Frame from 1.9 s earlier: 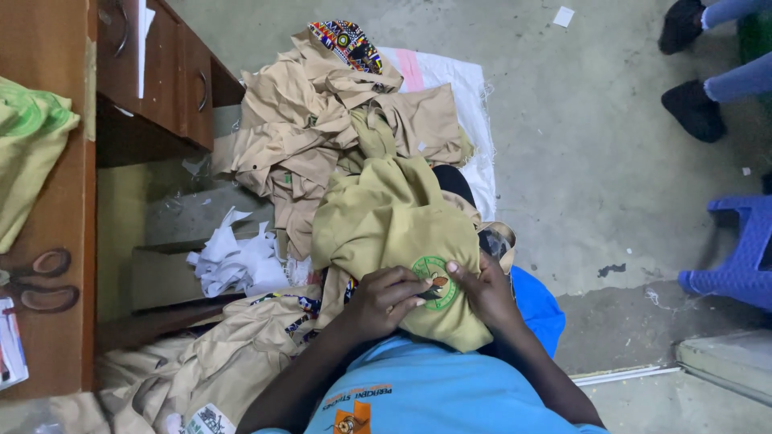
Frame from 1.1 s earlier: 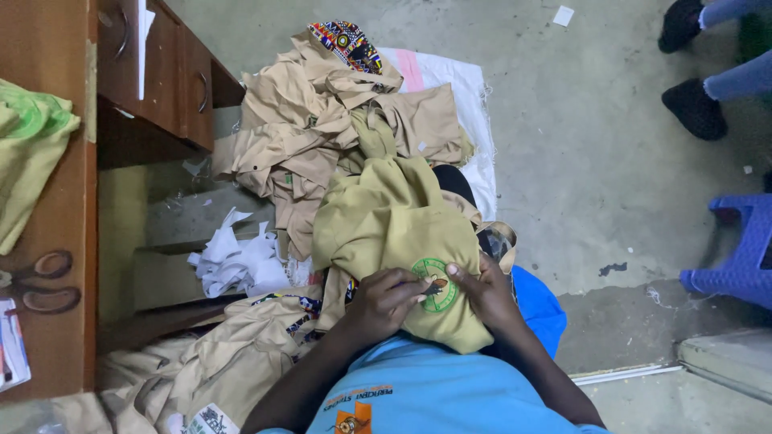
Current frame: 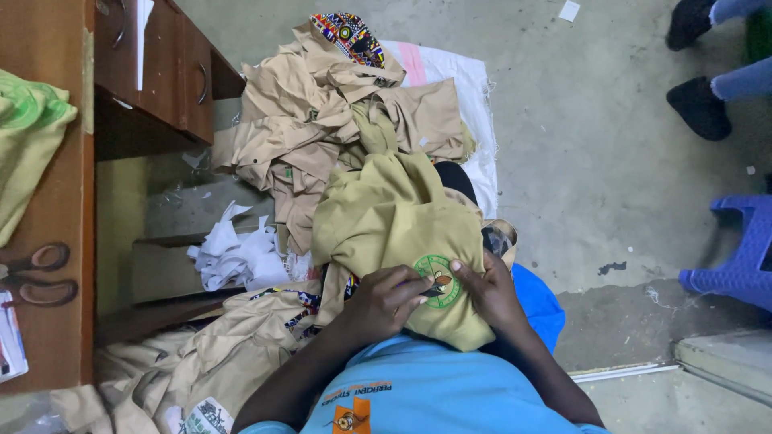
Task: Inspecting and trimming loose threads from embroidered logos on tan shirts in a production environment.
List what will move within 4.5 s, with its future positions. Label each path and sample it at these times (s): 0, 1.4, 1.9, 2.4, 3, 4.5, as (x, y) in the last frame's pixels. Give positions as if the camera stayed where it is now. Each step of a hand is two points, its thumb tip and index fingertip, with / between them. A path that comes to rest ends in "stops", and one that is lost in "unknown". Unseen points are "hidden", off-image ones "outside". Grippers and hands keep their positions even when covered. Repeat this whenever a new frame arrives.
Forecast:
small purple thread snips: (429, 291) (415, 341) (412, 305) (410, 277) (417, 295) (399, 285)
left hand: (426, 297)/(430, 287) (422, 361)/(455, 361) (382, 250)/(374, 218) (414, 290)/(411, 251) (419, 298)/(421, 281) (412, 291)/(408, 264)
right hand: (448, 261)/(447, 254) (473, 261)/(453, 262) (475, 252)/(453, 254) (431, 278)/(421, 258) (455, 257)/(453, 237) (456, 263)/(452, 243)

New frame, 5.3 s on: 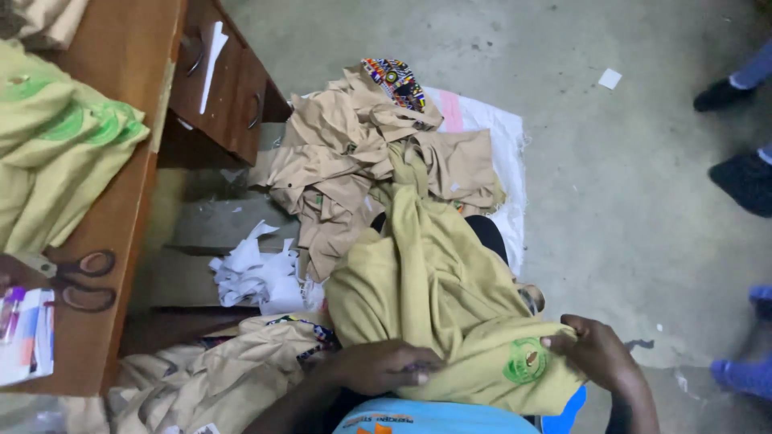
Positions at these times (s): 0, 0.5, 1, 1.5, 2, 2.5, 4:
olive shirt with round green logo: (440, 313) (400, 241) (403, 222) (532, 333) stops
olive shirt with JUWAMI lettering: (404, 166) (404, 166) (406, 145) (409, 169) (421, 276) (437, 269) (420, 292)
small purple thread snips: (417, 368) (364, 174) (393, 161) (377, 188) (375, 306) (401, 330) (428, 395)
left hand: (427, 369)/(442, 360) (374, 175)/(381, 181) (399, 146)/(404, 145) (404, 184)/(411, 164) (368, 299)/(384, 284) (408, 333)/(409, 314) (445, 385)/(448, 364)
right hand: (546, 336)/(569, 342) (422, 276)/(423, 255) (405, 240)/(408, 231) (427, 210)/(418, 202) (525, 237)/(527, 242) (480, 299)/(472, 304) (477, 295)/(463, 284)

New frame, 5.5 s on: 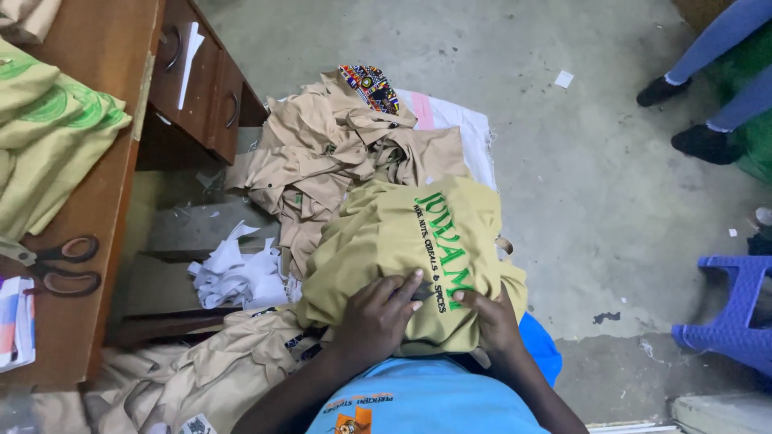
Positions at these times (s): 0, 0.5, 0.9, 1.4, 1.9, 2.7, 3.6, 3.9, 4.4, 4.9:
small purple thread snips: (420, 293) (420, 295) (420, 293) (418, 299) (419, 299) (417, 298) (420, 296) (417, 294) (420, 299) (424, 328)
left hand: (416, 303)/(421, 270) (417, 305)/(421, 272) (417, 302)/(421, 271) (417, 307)/(422, 277) (414, 306)/(421, 281) (415, 307)/(418, 276) (413, 303)/(419, 280) (412, 301)/(414, 275) (426, 310)/(429, 278) (432, 327)/(446, 310)
right hand: (455, 296)/(451, 257) (453, 298)/(449, 261) (453, 299)/(449, 262) (452, 301)/(449, 264) (449, 308)/(449, 266) (448, 310)/(450, 281) (447, 312)/(451, 276) (446, 313)/(448, 282) (464, 311)/(438, 300) (426, 265)/(423, 238)

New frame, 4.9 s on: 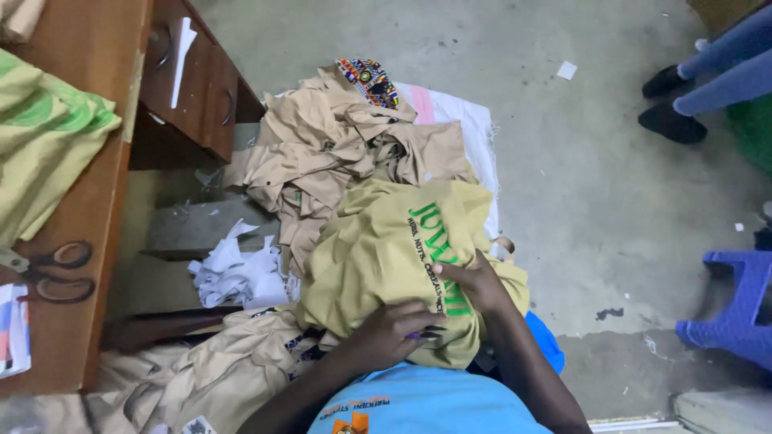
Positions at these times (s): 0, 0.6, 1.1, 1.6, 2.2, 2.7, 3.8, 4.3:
small purple thread snips: (423, 334) (415, 289) (420, 292) (417, 287) (428, 294) (426, 296) stops
left hand: (432, 333)/(445, 315) (415, 294)/(415, 268) (420, 297)/(419, 274) (412, 294)/(416, 273) (424, 305)/(427, 281) stops
right hand: (425, 270)/(422, 242) (437, 284)/(435, 251) (438, 287)/(435, 256) (435, 291)/(433, 266) (463, 277)/(446, 261) (459, 276)/(445, 259) (458, 279)/(442, 265) (460, 288)/(446, 274)

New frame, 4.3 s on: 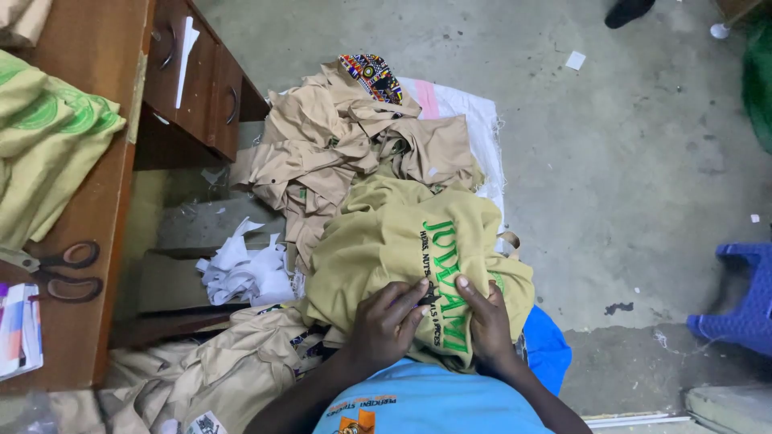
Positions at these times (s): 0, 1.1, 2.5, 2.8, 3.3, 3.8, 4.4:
right hand: (461, 284)/(446, 270) (452, 283)/(439, 271) (461, 283)/(458, 261) (459, 281)/(455, 259) (458, 273)/(451, 252) (457, 274)/(449, 254) (457, 292)/(456, 270)

